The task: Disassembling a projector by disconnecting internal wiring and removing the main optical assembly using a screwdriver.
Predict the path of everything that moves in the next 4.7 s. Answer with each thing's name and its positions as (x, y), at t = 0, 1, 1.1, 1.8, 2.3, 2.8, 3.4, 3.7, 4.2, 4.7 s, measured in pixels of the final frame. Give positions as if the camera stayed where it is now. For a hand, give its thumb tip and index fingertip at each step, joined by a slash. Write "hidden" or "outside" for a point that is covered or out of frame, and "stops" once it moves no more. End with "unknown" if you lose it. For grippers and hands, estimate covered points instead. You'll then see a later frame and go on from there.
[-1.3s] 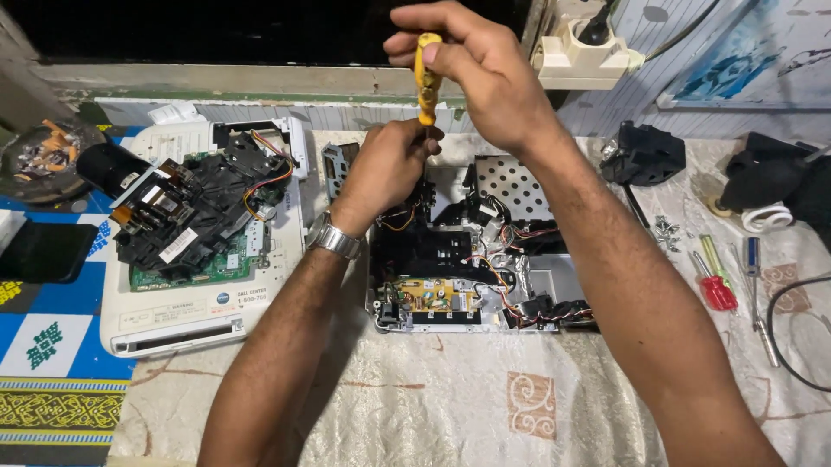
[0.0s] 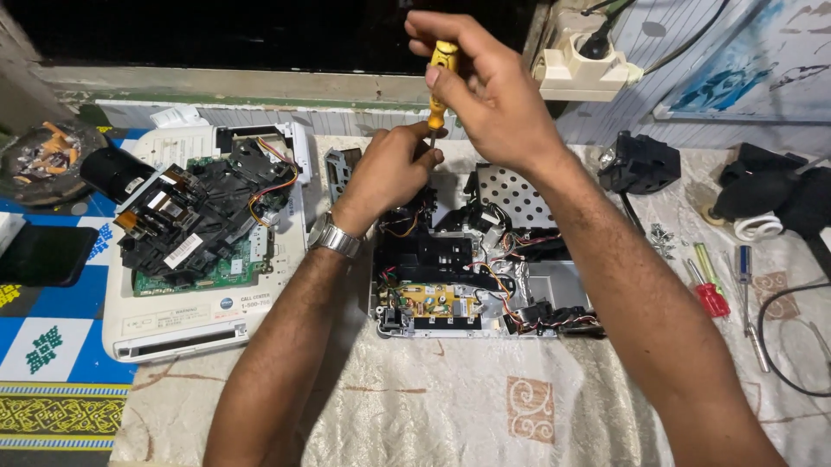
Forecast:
yellow-handled screwdriver: (438, 104) (445, 99) (446, 100) (511, 68) outside outside outside (803, 141) (653, 165) (525, 294)
left hand: (441, 152)/(437, 141) (449, 161)/(434, 155) (448, 160)/(435, 155) (453, 181)/(455, 172) (525, 215)/(535, 191) (643, 254)/(654, 251) (654, 225)/(663, 230) (541, 218)/(537, 207) (376, 260)/(387, 261) (361, 275)/(390, 265)
right hand: (427, 76)/(416, 16) (428, 121)/(431, 82) (437, 118)/(433, 75) (503, 86)/(508, 19) (811, 76)/outside outside outside (827, 100)/outside (645, 125)/(696, 105) (480, 226)/(488, 196)

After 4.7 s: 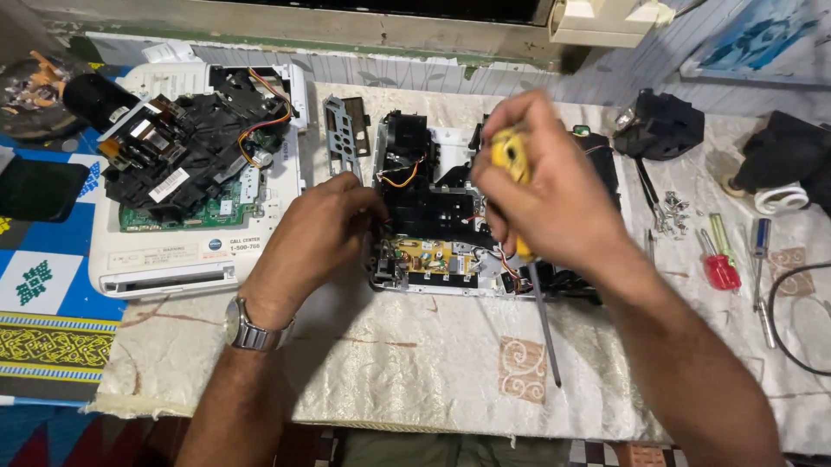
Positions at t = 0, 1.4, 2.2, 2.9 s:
yellow-handled screwdriver: (523, 246) (470, 269) (471, 277) (493, 244)
left hand: (354, 225)/(384, 217) (381, 209)/(382, 202) (374, 210)/(380, 208) (373, 225)/(384, 220)
right hand: (480, 173)/(491, 139) (392, 221)/(386, 217) (388, 231)/(393, 222) (462, 174)/(460, 160)

